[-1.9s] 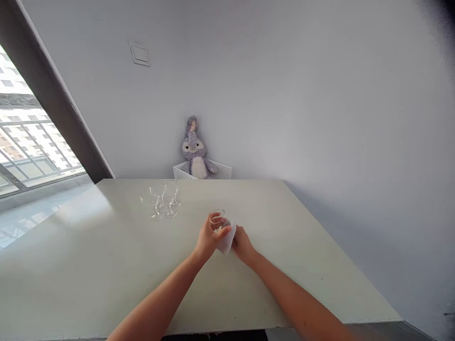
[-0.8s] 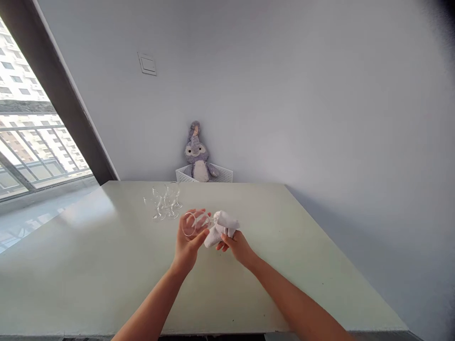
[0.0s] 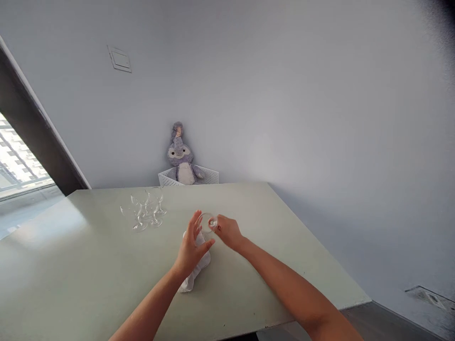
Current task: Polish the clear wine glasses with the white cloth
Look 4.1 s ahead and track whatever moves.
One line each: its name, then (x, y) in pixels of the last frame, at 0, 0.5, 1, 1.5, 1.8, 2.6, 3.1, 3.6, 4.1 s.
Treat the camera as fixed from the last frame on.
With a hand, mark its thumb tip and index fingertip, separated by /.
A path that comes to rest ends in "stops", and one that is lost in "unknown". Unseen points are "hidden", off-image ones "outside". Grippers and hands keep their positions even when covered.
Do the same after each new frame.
white cloth: (195, 271) (195, 271) (195, 271) (185, 266) (191, 262) (202, 232) (210, 225) (208, 236) (211, 236)
clear wine glass: (210, 224) (248, 194) stops
clear wine glass: (151, 210) (151, 210) (151, 210) (151, 210) (150, 210) (192, 222) (200, 224) stops
left hand: (211, 238)/(199, 214) (188, 233)/(183, 225) (168, 231)/(162, 228) (145, 217)/(149, 218) (139, 217)/(151, 216) (193, 218)/(195, 215) (201, 222)/(202, 218) (209, 230)/(209, 219) (209, 232)/(213, 220)
right hand: (213, 224)/(213, 225) (246, 199)/(246, 202) (251, 206)/(253, 202) (180, 257)/(177, 259) (193, 247)/(192, 250) (218, 213)/(210, 209) (213, 236)/(208, 231) (215, 229)/(209, 231) (217, 228)/(214, 237)

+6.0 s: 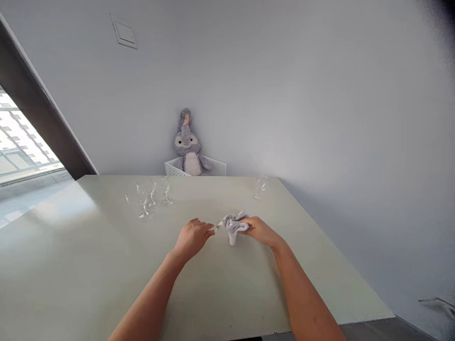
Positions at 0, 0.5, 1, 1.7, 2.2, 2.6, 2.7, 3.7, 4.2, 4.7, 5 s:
white cloth: (235, 226) (237, 213) (241, 220) (232, 226) (226, 231) (222, 243) (209, 268) (203, 284) (203, 284) (191, 284) (196, 282)
clear wine glass: (223, 224) (227, 223) (237, 227) (234, 213) (213, 220) (193, 210) (186, 206) (275, 188) stops
left hand: (214, 230)/(214, 231) (217, 232)/(218, 231) (230, 235)/(232, 242) (224, 233)/(230, 226) (211, 220)/(212, 211) (184, 208)/(192, 201) (179, 205)/(181, 198) (214, 222)/(215, 216) (196, 214)/(198, 211) (138, 212)/(142, 209) (127, 208)/(139, 203)
right hand: (240, 230)/(238, 231) (227, 227)/(221, 220) (252, 210)/(241, 209) (228, 221)/(225, 220) (221, 233)/(219, 230) (218, 245)/(214, 243) (214, 248)/(214, 240) (270, 196)/(270, 198) (276, 195)/(278, 193) (187, 302)/(180, 266) (193, 282)/(191, 271)

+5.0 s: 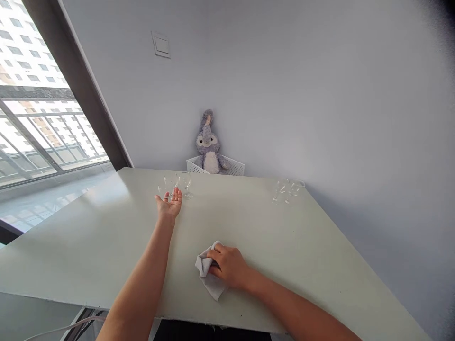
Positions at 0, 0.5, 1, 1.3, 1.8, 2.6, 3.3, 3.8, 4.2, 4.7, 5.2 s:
white cloth: (210, 270) (234, 219) (249, 219) (243, 225) (256, 217) (234, 234) (238, 229) (236, 228) (235, 227) (239, 227) (256, 208)
clear wine glass: (167, 193) (181, 192) (223, 205) (226, 209) (217, 207) (229, 218) (229, 216) (229, 215) (233, 218) (233, 217) (221, 200)
left hand: (155, 196)/(165, 193) (171, 193)/(178, 196) (212, 202)/(219, 203) (218, 206)/(220, 206) (215, 206)/(213, 203) (232, 219)/(234, 215) (233, 219)/(237, 211) (235, 220)/(237, 211) (225, 214)/(229, 214) (228, 223)/(230, 217) (216, 211)/(215, 209)
right hand: (208, 269)/(206, 259) (245, 219)/(242, 224) (254, 215)/(254, 221) (246, 219)/(244, 224) (258, 214)/(253, 215) (234, 238)/(228, 229) (243, 222)/(238, 227) unknown

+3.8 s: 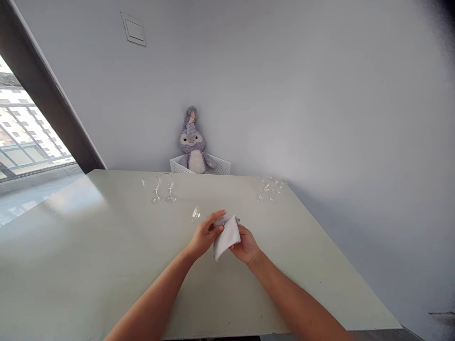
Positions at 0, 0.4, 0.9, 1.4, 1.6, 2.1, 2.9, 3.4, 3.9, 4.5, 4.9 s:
white cloth: (223, 232) (221, 231) (225, 231) (242, 210) (224, 215) (223, 224) (225, 226) (221, 230) (206, 249) (222, 260) (222, 260)
clear wine glass: (214, 221) (218, 222) (219, 222) (205, 203) (218, 221) (224, 212) (210, 221) (199, 211) (189, 210) (223, 231) (234, 228)
left hand: (221, 224)/(223, 214) (211, 217)/(215, 217) (214, 227)/(216, 220) (201, 215)/(201, 212) (215, 228)/(214, 231) (218, 224)/(219, 214) (219, 222)/(217, 215) (204, 215)/(204, 204) (205, 216)/(193, 199) (229, 236)/(223, 217) (234, 241)/(221, 214)

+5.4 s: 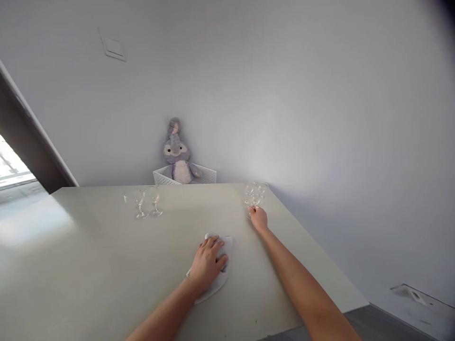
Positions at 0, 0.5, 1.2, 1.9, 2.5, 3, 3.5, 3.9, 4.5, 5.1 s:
white cloth: (217, 269) (217, 269) (217, 269) (212, 267) (212, 248) (215, 241) (212, 247) (209, 252) (219, 241) (215, 247)
clear wine glass: (155, 203) (155, 203) (154, 205) (170, 204) (201, 230) (202, 233) (204, 236) (204, 237) stops
left hand: (224, 257)/(225, 244) (211, 239)/(214, 231) (149, 208)/(148, 209) (162, 203)/(168, 207) (205, 229)/(203, 219) (210, 233)/(210, 222) (216, 242)/(214, 227) (214, 239)/(213, 221) (211, 236)/(213, 226) (206, 231)/(215, 229)
right hand: (252, 208)/(249, 209) (255, 210)/(256, 210) (227, 237)/(232, 241) (229, 242)/(231, 242) (228, 236)/(219, 226) (223, 247)/(215, 232) (216, 254)/(209, 237) (216, 250)/(208, 242) (215, 253)/(210, 245) (213, 255)/(211, 255)

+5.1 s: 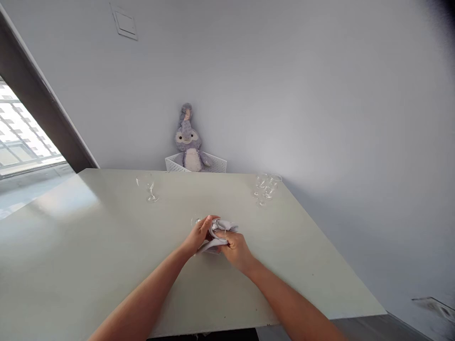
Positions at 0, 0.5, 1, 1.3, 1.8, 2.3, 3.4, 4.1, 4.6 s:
white cloth: (219, 235) (222, 232) (223, 233) (221, 235) (227, 226) (230, 214) (222, 228) (218, 240) (220, 220)
clear wine glass: (210, 226) (213, 225) (216, 223) (216, 225) (217, 225) (207, 210) (230, 215) (209, 223) (196, 215)
left hand: (211, 218)/(221, 217) (216, 221)/(221, 217) (213, 220)/(216, 214) (212, 227)/(216, 220) (212, 229)/(213, 227) (202, 217)/(202, 216) (220, 235)/(224, 215) (216, 220)/(209, 210) (196, 208)/(195, 210)
right hand: (217, 241)/(215, 241) (220, 236)/(217, 233) (224, 238)/(217, 231) (228, 229)/(224, 228) (236, 230)/(225, 225) (238, 229)/(228, 219) (223, 230)/(221, 215) (219, 235)/(215, 233) (222, 237)/(220, 217)

